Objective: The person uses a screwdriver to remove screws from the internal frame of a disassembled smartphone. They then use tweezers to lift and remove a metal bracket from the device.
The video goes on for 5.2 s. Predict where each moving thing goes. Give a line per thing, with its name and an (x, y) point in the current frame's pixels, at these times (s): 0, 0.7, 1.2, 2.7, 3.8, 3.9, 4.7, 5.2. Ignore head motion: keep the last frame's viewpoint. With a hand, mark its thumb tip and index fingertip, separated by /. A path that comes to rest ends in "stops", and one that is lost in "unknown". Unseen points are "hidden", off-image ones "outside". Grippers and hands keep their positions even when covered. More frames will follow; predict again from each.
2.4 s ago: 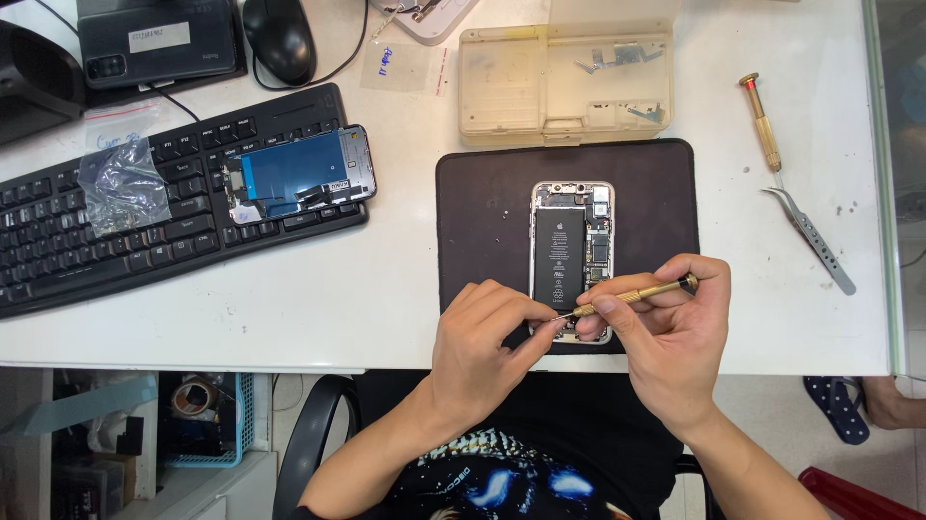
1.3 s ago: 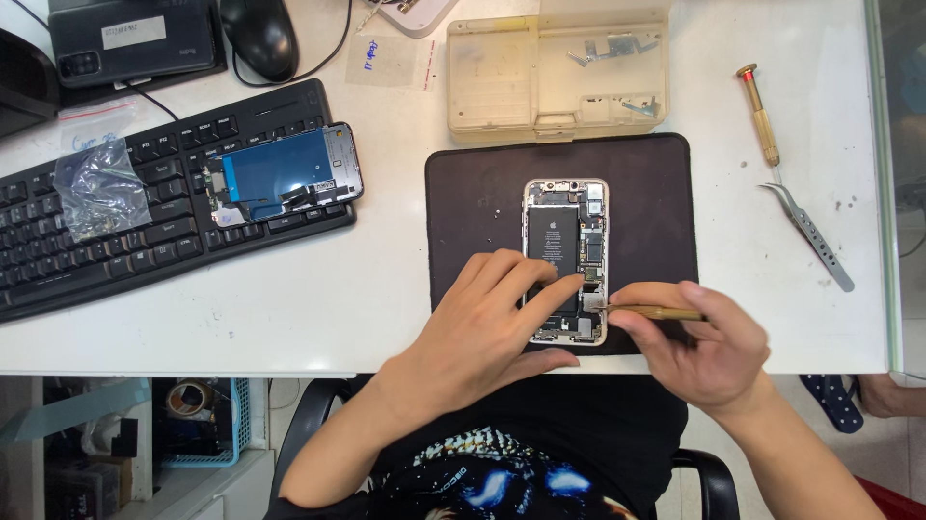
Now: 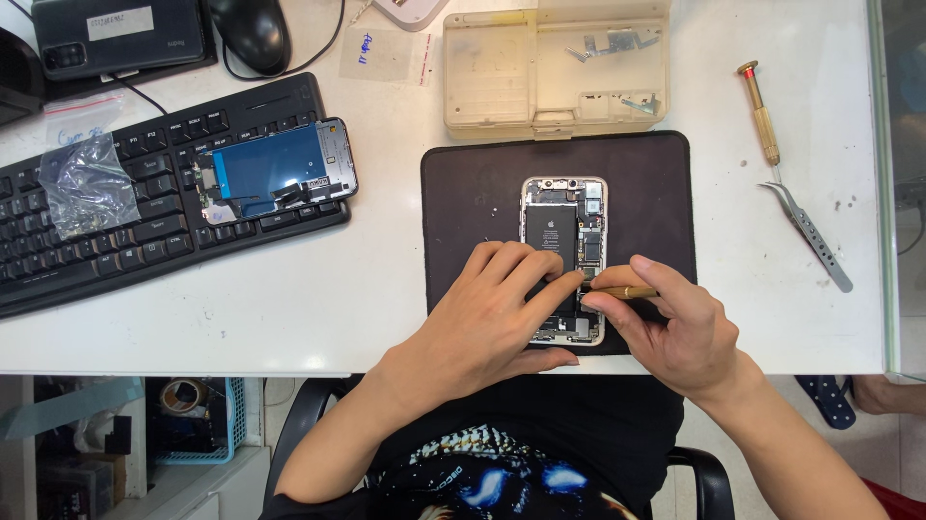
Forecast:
short brass screwdriver with dark cap: (625, 292) (602, 295) (594, 297) (594, 298) (656, 287) (647, 284) (656, 277) (635, 298)
left hand: (569, 370)/(577, 277) (573, 363)/(568, 291) (574, 362)/(569, 293) (573, 361)/(568, 289) (570, 357)/(594, 301) (570, 359)/(594, 299) (574, 357)/(581, 287) (575, 357)/(571, 279)
right hand: (594, 303)/(642, 253) (596, 303)/(601, 266) (599, 311)/(593, 289) (582, 300)/(588, 280) (644, 282)/(678, 241) (637, 279)/(670, 241) (644, 272)/(680, 230) (616, 296)/(646, 261)

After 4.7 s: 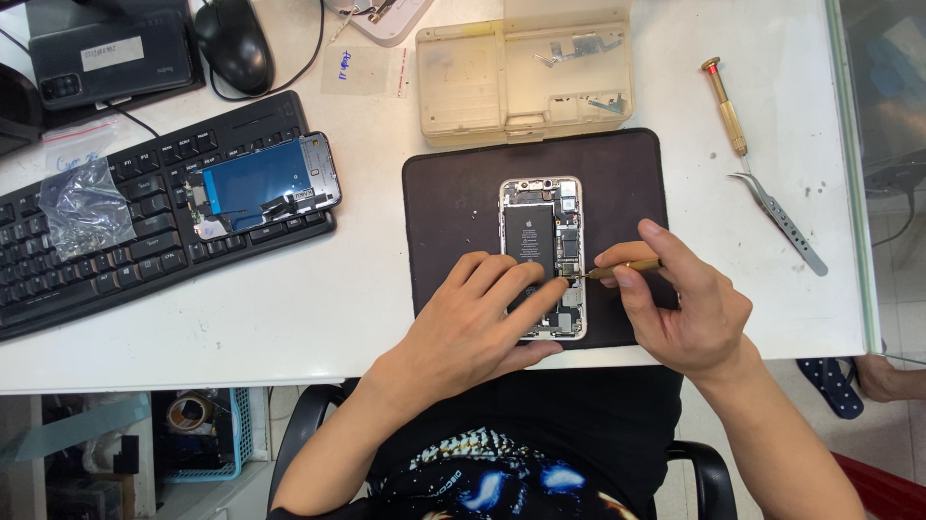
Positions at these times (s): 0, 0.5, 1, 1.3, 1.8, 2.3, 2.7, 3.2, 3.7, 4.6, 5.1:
short brass screwdriver with dark cap: (624, 269) (605, 290) (640, 279) (630, 287) (600, 294) (686, 247) (667, 238) (677, 247) (647, 214) stops
left hand: (558, 354)/(560, 285) (558, 353)/(550, 277) (557, 355)/(553, 285) (556, 361)/(550, 282) (555, 356)/(549, 281) (558, 358)/(550, 284) (554, 354)/(532, 286) (549, 338)/(527, 292) (498, 339)/(482, 307) (641, 376)/(642, 341) (613, 406)/(611, 376)
right hand: (619, 267)/(647, 224) (593, 292)/(615, 255) (637, 275)/(678, 231) (626, 287)/(662, 240) (588, 297)/(610, 261) (683, 222)/(736, 154) (646, 234)/(669, 178) (655, 255)/(693, 214) (897, 308)/(919, 295) (560, 96)/(559, 95) (577, 107)/(581, 99)

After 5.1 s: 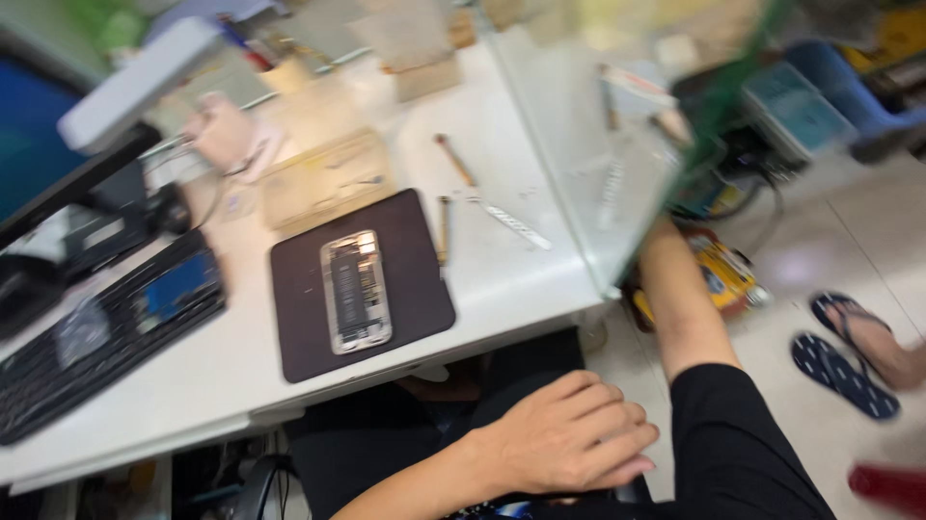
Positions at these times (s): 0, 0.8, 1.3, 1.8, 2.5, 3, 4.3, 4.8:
brass screwdriver with blue band: hidden hidden hidden (676, 349) (528, 265) (556, 312) (553, 318) (543, 278)
left hand: (647, 463)/(647, 432) (536, 359)/(530, 333) (487, 325)/(467, 266) (486, 328)/(459, 270) (471, 325)/(445, 283) (493, 342)/(472, 319) (487, 339)/(478, 334) (480, 309)/(469, 283)
right hand: (583, 146)/(587, 137) (726, 195)/(734, 187) (815, 294)/(835, 285) (653, 333)/(744, 303) (525, 268)/(535, 244) (557, 315)/(578, 282) (551, 324)/(565, 290) (543, 284)/(552, 260)

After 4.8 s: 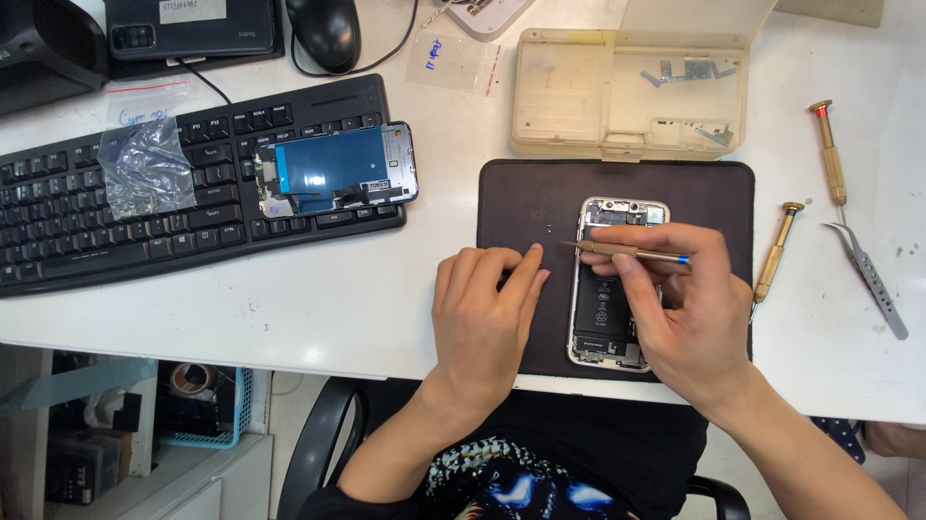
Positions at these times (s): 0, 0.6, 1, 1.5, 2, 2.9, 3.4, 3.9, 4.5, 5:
brass screwdriver with blue band: (625, 251) (629, 250) (762, 279) (731, 315) (667, 328) (660, 323) (775, 337) (723, 321) (710, 321) (680, 311)
left hand: (547, 276)/(539, 248) (544, 285)/(534, 258) (556, 275)/(547, 259) (566, 302)/(554, 309) (590, 325)/(575, 320) (578, 331)/(572, 318) (610, 360)/(608, 333) (647, 366)/(643, 319) stops
right hand: (624, 258)/(639, 233) (633, 254)/(641, 231) (776, 277)/(817, 260) (746, 313)/(784, 292) (671, 328)/(698, 296) (664, 325)/(686, 293) (757, 333)/(839, 313) (699, 320)/(762, 293) (690, 321)/(743, 294) (687, 317)/(696, 293)

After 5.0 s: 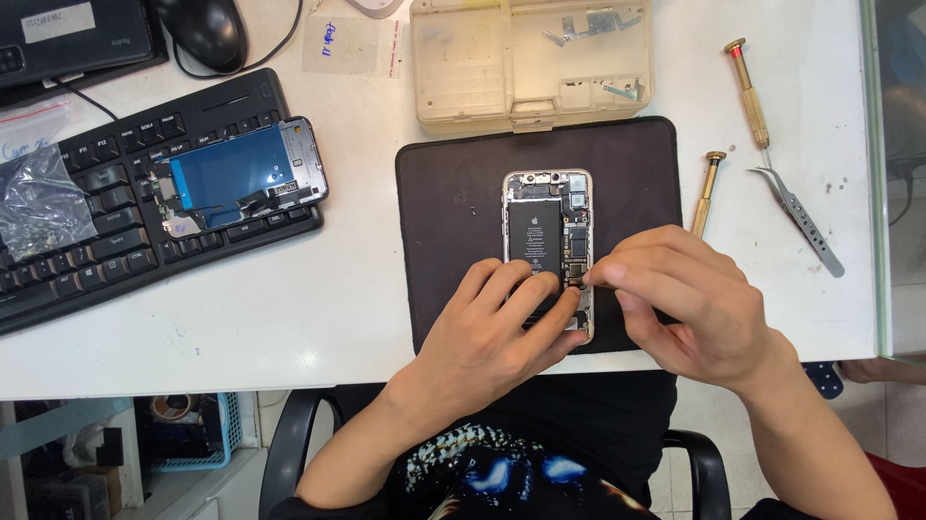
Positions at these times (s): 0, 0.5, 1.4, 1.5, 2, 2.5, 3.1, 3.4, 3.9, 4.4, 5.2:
brass screwdriver with blue band: (600, 280) (598, 283) (601, 284) (603, 285) (595, 286) (595, 283) (619, 280) (633, 296) (597, 316) (593, 322) (630, 308)
left hand: (585, 340)/(575, 293) (583, 344)/(573, 297) (581, 342)/(571, 295) (582, 342)/(572, 297) (582, 342)/(569, 294) (579, 338)/(569, 296) (544, 317)/(551, 288) (546, 321)/(553, 287) (549, 321)/(553, 291) (574, 362)/(553, 292) (570, 354)/(554, 290)
right hand: (613, 285)/(609, 261) (595, 298)/(598, 271) (586, 302)/(603, 268) (617, 289)/(620, 268) (597, 308)/(602, 280) (587, 288)/(588, 269) (612, 281)/(632, 246) (614, 303)/(610, 261) (598, 304)/(577, 280) (585, 315)/(572, 283) (613, 294)/(594, 267)

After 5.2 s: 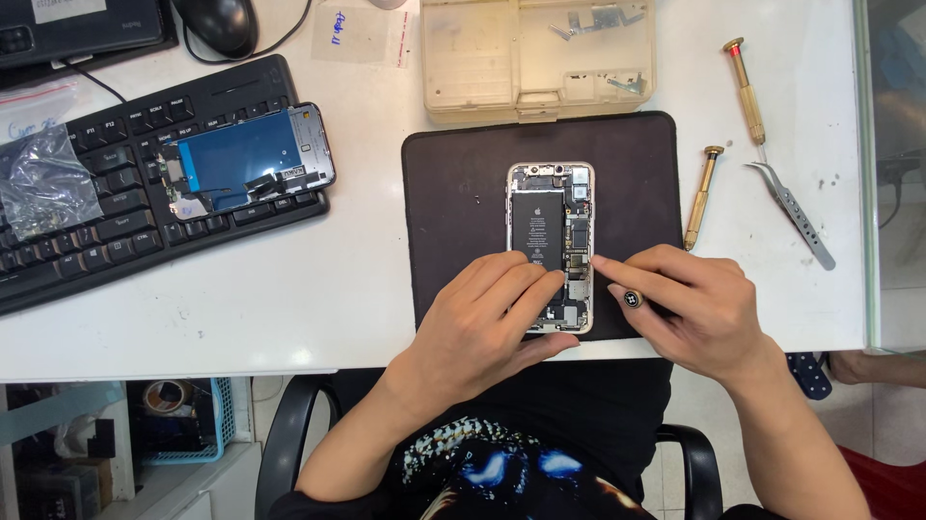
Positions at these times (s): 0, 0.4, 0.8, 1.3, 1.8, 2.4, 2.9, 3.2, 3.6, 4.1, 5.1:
opened smartphone with exposed battery: (550, 248) (550, 248) (550, 248) (550, 248) (550, 248) (569, 261) (569, 273) (589, 277) (578, 312) (569, 300) (567, 304)
brass screwdriver with blue band: (632, 299) (636, 292) (636, 290) (637, 287) (644, 281) (641, 290) (693, 244) (717, 227) (654, 292) (610, 278) (591, 301)
left hand: (572, 344)/(557, 279) (578, 342)/(568, 273) (577, 340)/(572, 272) (573, 343)/(578, 291) (542, 332)/(506, 264) (526, 325)/(515, 272) (495, 270)/(582, 176) (518, 280)/(666, 189) (512, 311)/(635, 195) (508, 288)/(566, 217) (507, 290)/(577, 207)
right hand: (615, 286)/(597, 258) (619, 272)/(612, 249) (618, 269)/(614, 247) (620, 267)/(618, 245) (629, 269)/(628, 243) (623, 291)/(615, 259) (678, 243)/(679, 225) (707, 231)/(708, 208) (624, 270)/(630, 250) (588, 268)/(596, 251) (614, 274)/(587, 251)

